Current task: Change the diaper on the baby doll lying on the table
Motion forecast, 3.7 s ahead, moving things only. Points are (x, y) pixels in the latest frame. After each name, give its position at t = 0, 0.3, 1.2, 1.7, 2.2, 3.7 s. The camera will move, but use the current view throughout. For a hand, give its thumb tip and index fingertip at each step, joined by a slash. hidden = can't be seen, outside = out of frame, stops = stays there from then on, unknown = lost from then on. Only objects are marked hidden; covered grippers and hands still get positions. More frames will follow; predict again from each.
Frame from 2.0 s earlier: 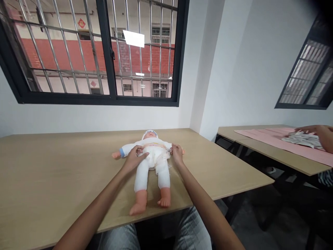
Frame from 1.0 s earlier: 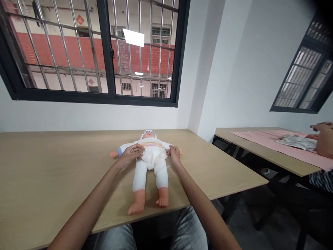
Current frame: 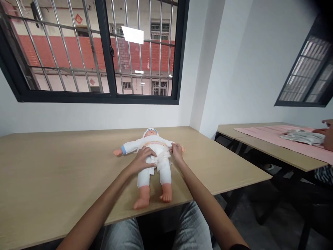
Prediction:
left hand: (157, 164)/(157, 157) (155, 154)/(156, 154) (143, 147)/(141, 148) stops
right hand: (172, 143)/(172, 145) (173, 143)/(173, 145) (167, 144)/(167, 145) (166, 144)/(167, 143) (167, 145)/(167, 140) (167, 145)/(168, 147)

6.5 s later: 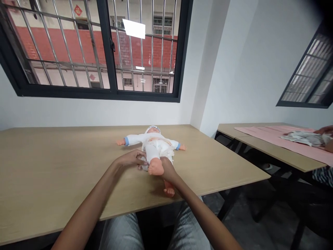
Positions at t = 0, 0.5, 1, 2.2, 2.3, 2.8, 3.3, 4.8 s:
left hand: (146, 164)/(147, 163) (134, 145)/(134, 144) (139, 143)/(138, 141) (152, 154)/(153, 150) (151, 153)/(151, 149) (155, 153)/(154, 149) (154, 151)/(153, 154) unknown

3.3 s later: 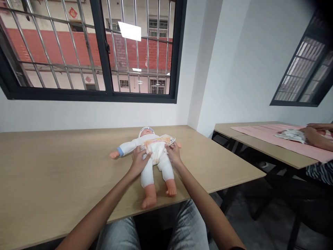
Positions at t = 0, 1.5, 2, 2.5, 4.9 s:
right hand: (165, 145)/(168, 142) (166, 144)/(166, 142) (172, 144)/(175, 142) (177, 143)/(175, 145) (168, 144)/(169, 146)

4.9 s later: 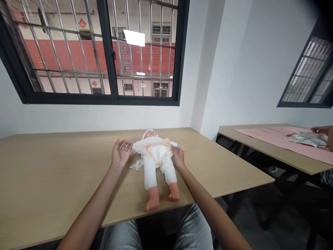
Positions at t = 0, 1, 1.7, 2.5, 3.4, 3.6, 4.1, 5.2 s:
white diaper with orange print: (157, 151) (148, 152) stops
right hand: (172, 146)/(172, 148) (171, 159)/(169, 153) (175, 152)/(177, 149) stops

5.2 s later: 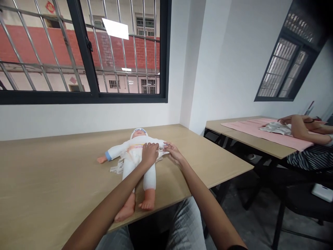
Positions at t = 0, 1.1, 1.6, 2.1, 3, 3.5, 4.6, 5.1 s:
left hand: (157, 151)/(158, 150) (159, 154)/(162, 153) (160, 155)/(161, 153) (157, 153)/(159, 148) (163, 152)/(162, 151) (158, 150)/(159, 152) (164, 156)/(163, 154) (164, 159)/(167, 156)
right hand: (164, 150)/(165, 143) (164, 150)/(163, 144) (164, 150)/(163, 144) (164, 150)/(163, 144) (164, 150)/(163, 143) (164, 150)/(163, 142) (163, 147)/(165, 142) (152, 145)/(151, 139)

